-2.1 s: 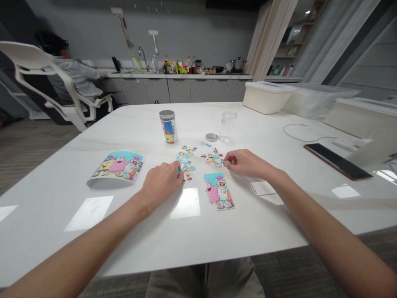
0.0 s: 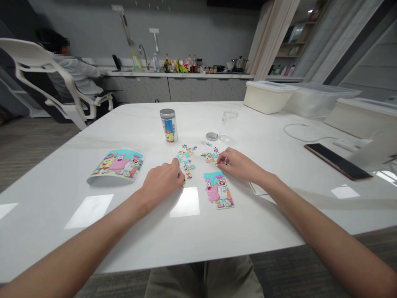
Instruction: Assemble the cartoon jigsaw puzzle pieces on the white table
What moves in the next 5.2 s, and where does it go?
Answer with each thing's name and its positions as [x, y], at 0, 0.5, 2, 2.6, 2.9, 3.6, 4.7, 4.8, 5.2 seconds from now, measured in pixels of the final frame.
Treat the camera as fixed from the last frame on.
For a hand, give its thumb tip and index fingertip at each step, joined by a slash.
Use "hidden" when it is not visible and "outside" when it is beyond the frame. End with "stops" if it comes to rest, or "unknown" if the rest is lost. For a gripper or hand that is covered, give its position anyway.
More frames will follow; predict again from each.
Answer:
right hand: [220, 165]/[218, 166] [223, 164]/[218, 165] [217, 158]/[217, 156] [217, 160]/[217, 155] [216, 156]/[217, 156] [216, 161]/[211, 158] [218, 166]/[214, 162] [217, 163]/[213, 161] [219, 166]/[212, 158]

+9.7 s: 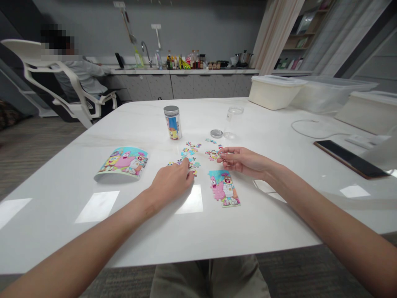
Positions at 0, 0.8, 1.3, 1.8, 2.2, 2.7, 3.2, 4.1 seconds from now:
small jigsaw puzzle piece: hidden hidden [187, 171] [186, 154] [176, 151] [180, 147] [181, 150] [173, 144]
left hand: [189, 172]/[186, 169] [190, 172]/[186, 170] [194, 174]/[191, 173] [194, 159]/[186, 162] [180, 148]/[175, 149] [180, 150]/[181, 146] [182, 150]/[180, 149] [174, 147]/[173, 144]
right hand: [220, 157]/[220, 154] [229, 162]/[222, 153] [220, 158]/[216, 157] [221, 158]/[219, 155] [223, 158]/[221, 155] [223, 163]/[217, 154] [219, 156]/[219, 157] [224, 168]/[220, 155]

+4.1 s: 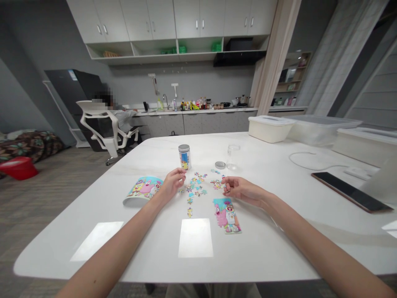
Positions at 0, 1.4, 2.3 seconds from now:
left hand: [186, 176]/[185, 173] [187, 185]/[190, 179] [205, 199]/[217, 197]

